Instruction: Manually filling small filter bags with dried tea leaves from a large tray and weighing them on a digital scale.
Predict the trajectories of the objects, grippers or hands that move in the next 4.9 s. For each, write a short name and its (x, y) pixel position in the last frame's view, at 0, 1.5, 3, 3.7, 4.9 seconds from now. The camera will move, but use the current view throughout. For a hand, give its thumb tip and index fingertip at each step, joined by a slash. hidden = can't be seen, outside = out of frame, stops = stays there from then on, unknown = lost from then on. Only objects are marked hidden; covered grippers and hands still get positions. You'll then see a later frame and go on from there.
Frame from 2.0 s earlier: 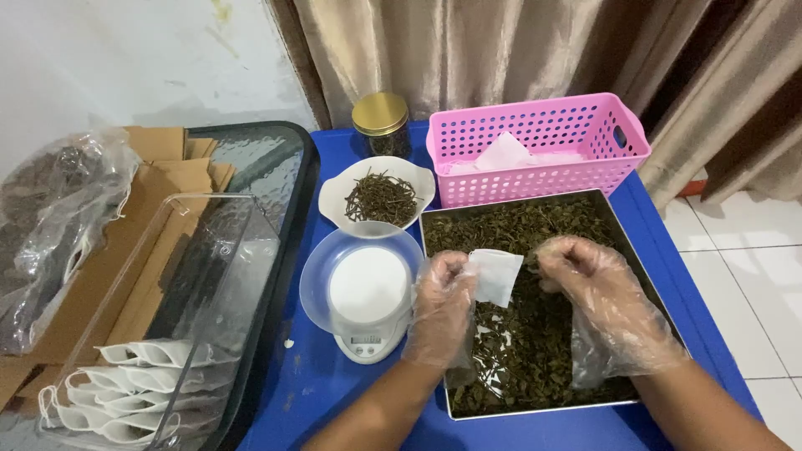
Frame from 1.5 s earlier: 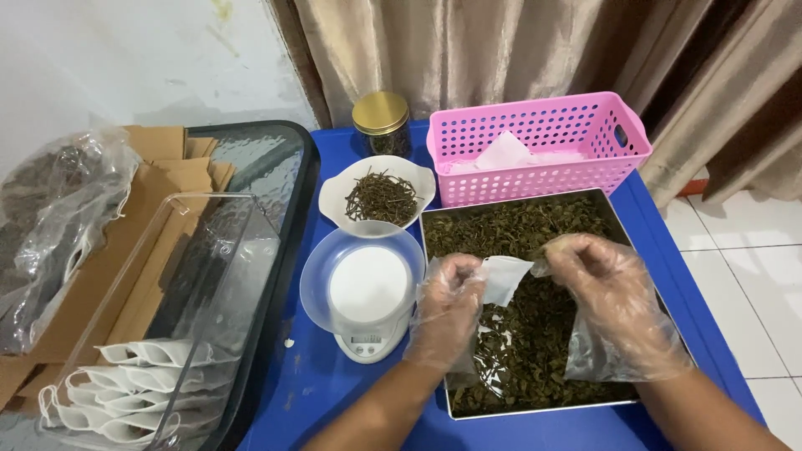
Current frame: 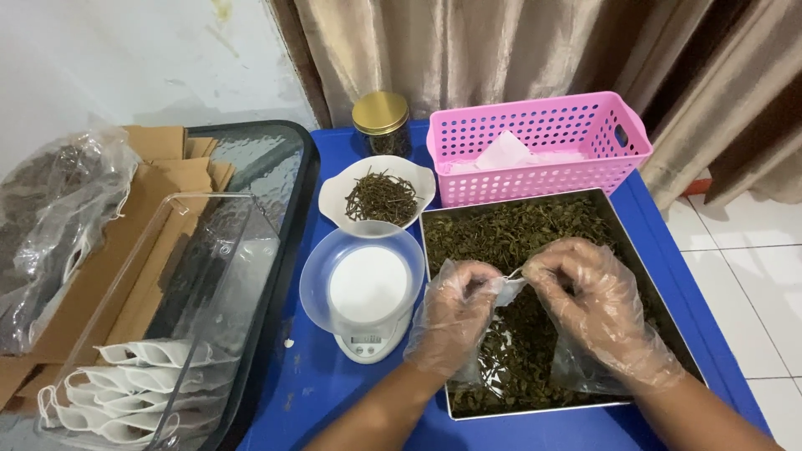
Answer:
small white filter bag: (505, 289) (503, 295) (500, 287) (506, 290) (470, 267)
left hand: (493, 283)/(501, 282) (500, 285)/(507, 281) (499, 290)/(497, 280) (518, 321)/(512, 266) (491, 276)/(481, 256)
right hand: (530, 274)/(527, 268) (522, 284)/(512, 278) (518, 304)/(512, 279) (510, 304)/(511, 293) (528, 308)/(519, 292)

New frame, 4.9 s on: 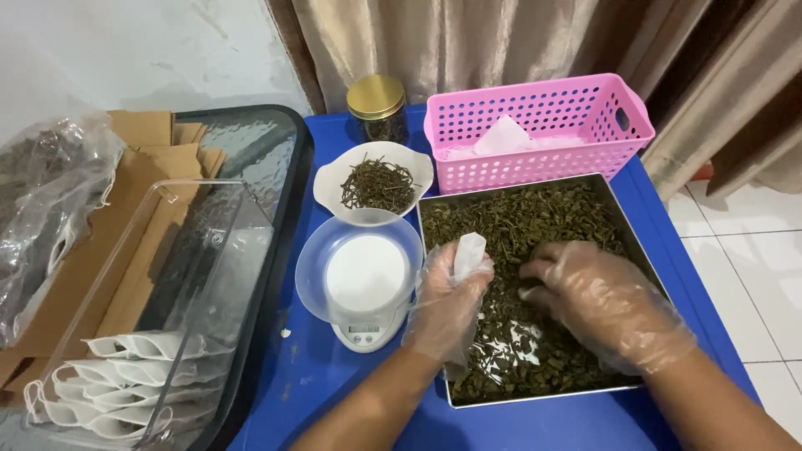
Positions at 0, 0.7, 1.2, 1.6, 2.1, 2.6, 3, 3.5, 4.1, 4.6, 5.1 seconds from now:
small white filter bag: (469, 257) (470, 259) (470, 259) (471, 260) (471, 259) (471, 259) (473, 261) (473, 260) (473, 262) (491, 272) (507, 285)
left hand: (491, 265)/(480, 245) (492, 267)/(484, 248) (491, 266)/(484, 249) (492, 266)/(487, 250) (493, 268)/(487, 249) (493, 270)/(488, 252) (495, 269)/(488, 249) (494, 269)/(488, 250) (493, 270)/(487, 255) (511, 283)/(505, 262) (529, 296)/(516, 278)
right hand: (528, 297)/(518, 282) (533, 323)/(521, 297) (551, 367)/(570, 331) (532, 319)/(510, 298) (557, 264)/(532, 241) (532, 283)/(511, 288) (541, 274)/(531, 274) (562, 267)/(541, 259) (527, 277)/(527, 312) (544, 264)/(534, 257) (542, 277)/(538, 261)

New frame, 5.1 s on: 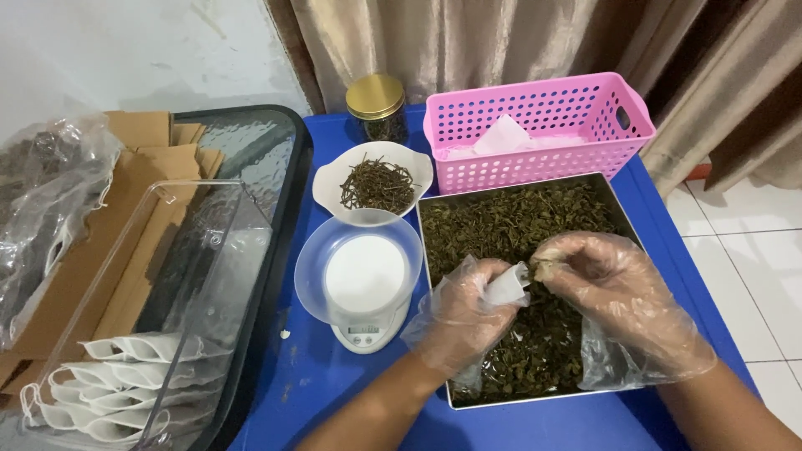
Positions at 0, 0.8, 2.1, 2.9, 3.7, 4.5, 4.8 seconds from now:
small white filter bag: (506, 286) (504, 286) (508, 288) (502, 292) (493, 272) (470, 258) (482, 268)
left hand: (528, 297)/(515, 278) (527, 297)/(520, 279) (521, 308)/(525, 276) (513, 307)/(530, 280) (512, 299)/(509, 261) (489, 278)/(473, 244) (499, 287)/(487, 251)
right hand: (542, 277)/(538, 262) (563, 267)/(544, 266) (530, 280)/(530, 262) (518, 307)/(500, 282) (530, 281)/(517, 253) (534, 279)/(525, 276) (547, 259)/(542, 252)

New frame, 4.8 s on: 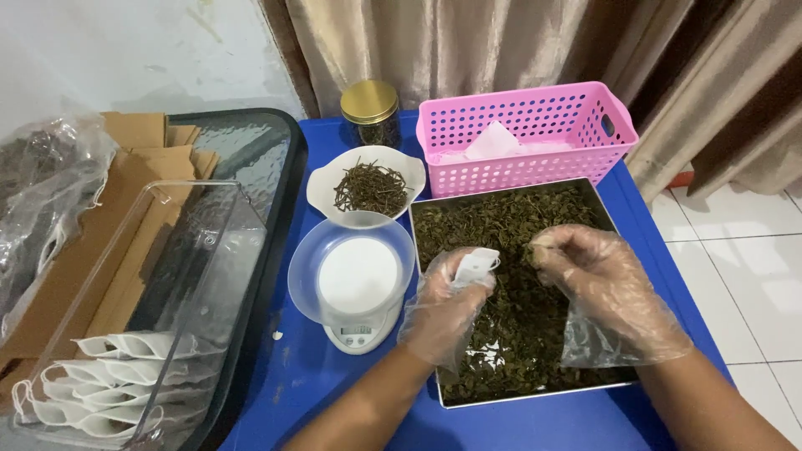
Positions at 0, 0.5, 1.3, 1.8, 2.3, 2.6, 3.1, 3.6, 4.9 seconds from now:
small white filter bag: (474, 268) (490, 283) (483, 286) (484, 285) (506, 266) (504, 273) (502, 269) (499, 278) (483, 269)
left hand: (490, 287)/(479, 251) (502, 308)/(503, 280) (503, 299)/(510, 279) (504, 305)/(509, 284) (503, 287)/(500, 263) (509, 287)/(502, 260) (517, 289)/(507, 260) (524, 291)/(516, 272) (495, 282)/(496, 260)
right hand: (536, 258)/(532, 252) (524, 272)/(519, 264) (515, 297)/(505, 285) (503, 305)/(494, 280) (517, 266)/(511, 260) (512, 285)/(508, 271) (515, 278)/(510, 260) (526, 282)/(518, 263) (541, 261)/(533, 258)

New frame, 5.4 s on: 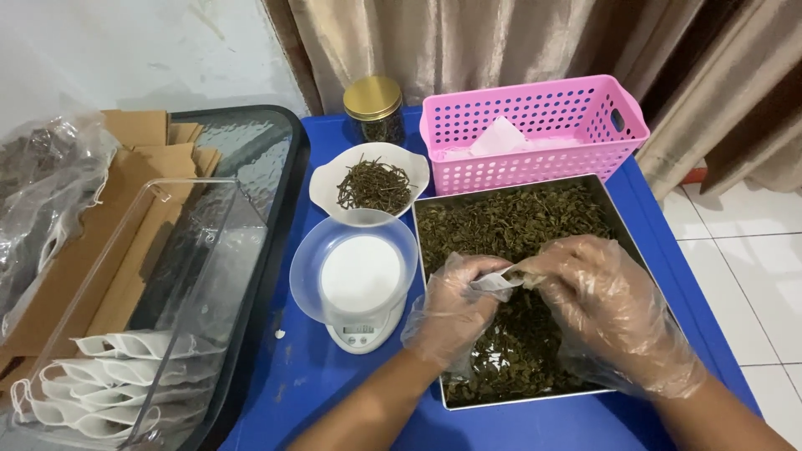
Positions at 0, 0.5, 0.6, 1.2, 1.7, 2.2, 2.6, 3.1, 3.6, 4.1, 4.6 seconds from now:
small white filter bag: (496, 282) (497, 282) (494, 284) (495, 286) (485, 263) (482, 260) (499, 275) (501, 282) (503, 279) (500, 280) (497, 285)
left hand: (503, 289)/(512, 269) (508, 290)/(513, 269) (509, 288)/(512, 274) (515, 295)/(520, 278) (496, 278)/(493, 251) (491, 282)/(479, 246) (505, 289)/(500, 260) (513, 294)/(512, 272) (512, 296)/(505, 264) (513, 297)/(513, 269) (516, 302)/(514, 278)
right hand: (536, 275)/(526, 263) (542, 275)/(529, 260) (531, 289)/(511, 271) (511, 300)/(498, 275) (530, 261)/(540, 269) (533, 288)/(523, 283) (553, 254)/(553, 248) (535, 272)/(528, 274) (548, 267)/(538, 269) (527, 286)/(513, 269) (514, 297)/(503, 272)

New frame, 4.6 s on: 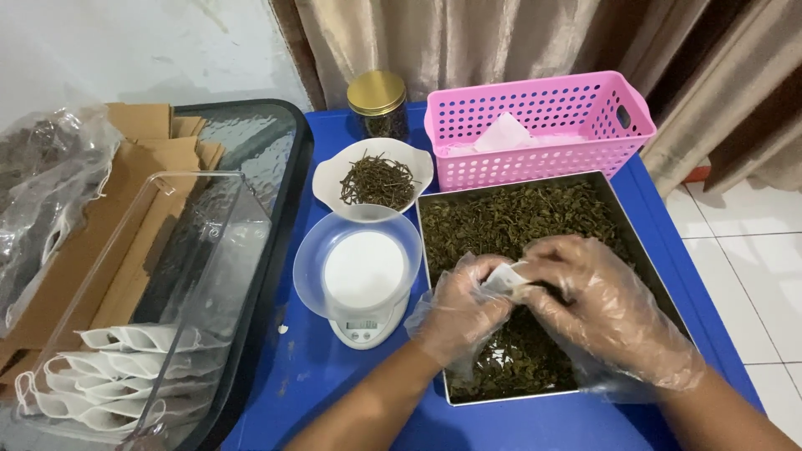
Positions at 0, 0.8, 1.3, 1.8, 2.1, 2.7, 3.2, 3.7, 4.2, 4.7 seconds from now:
small white filter bag: (503, 281) (471, 255) (473, 257) (495, 271) (505, 280) (502, 279) (501, 278) (498, 279) (506, 275) (506, 288)
left hand: (521, 299)/(520, 274) (486, 264)/(470, 240) (491, 265)/(474, 242) (511, 278)/(510, 265) (522, 289)/(522, 275) (523, 290)/(517, 268) (524, 291)/(517, 264) (510, 292)/(507, 259) (525, 293)/(520, 258) (506, 280)/(518, 274)
right hand: (520, 293)/(510, 268) (498, 296)/(495, 262) (513, 308)/(517, 301) (549, 260)/(541, 244) (541, 269)/(535, 250) (534, 277)/(528, 265) (539, 280)/(528, 266) (522, 290)/(507, 268) (526, 278)/(523, 261) (525, 288)/(520, 275)

